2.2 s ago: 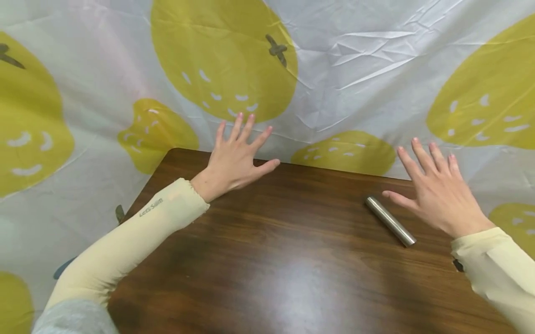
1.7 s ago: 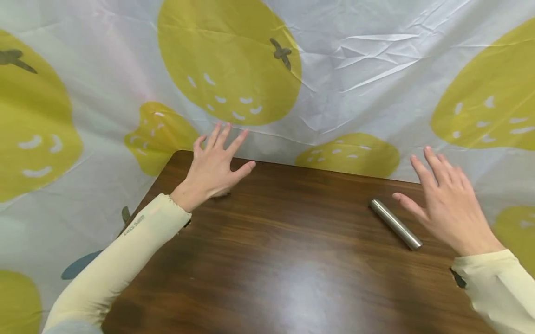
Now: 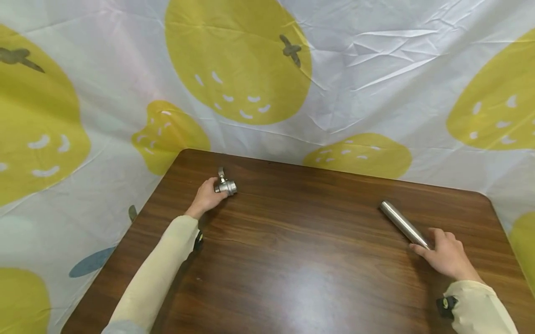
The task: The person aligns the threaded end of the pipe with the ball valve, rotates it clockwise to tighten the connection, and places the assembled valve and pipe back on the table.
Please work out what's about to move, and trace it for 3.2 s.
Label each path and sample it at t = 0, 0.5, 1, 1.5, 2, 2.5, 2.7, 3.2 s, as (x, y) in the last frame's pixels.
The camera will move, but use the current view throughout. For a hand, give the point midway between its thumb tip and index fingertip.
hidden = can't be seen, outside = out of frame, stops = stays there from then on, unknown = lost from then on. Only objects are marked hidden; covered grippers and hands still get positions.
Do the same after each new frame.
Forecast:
steel ball valve with lever: (227, 187) (227, 188) (226, 188) (227, 188) (228, 187) (237, 186) (241, 187) (249, 192)
steel pipe: (405, 225) (406, 226) (406, 226) (410, 224) (410, 219) (409, 215) (407, 213) (400, 212)
left hand: (228, 184) (231, 186) (232, 188) (233, 187) (236, 185) (244, 184) (248, 184) (256, 189)
right hand: (414, 232) (412, 236) (413, 236) (415, 231) (418, 223) (416, 221) (415, 220) (409, 222)

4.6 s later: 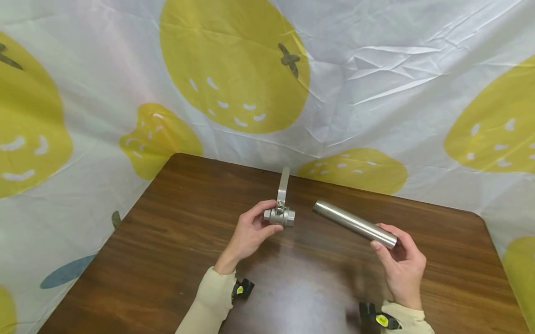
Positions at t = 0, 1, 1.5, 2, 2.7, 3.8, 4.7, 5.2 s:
steel pipe: (355, 224) (343, 228) (342, 230) (341, 233) stops
right hand: (375, 231) (363, 233) (363, 236) (362, 239) (360, 237) (361, 236) (362, 239) (364, 241)

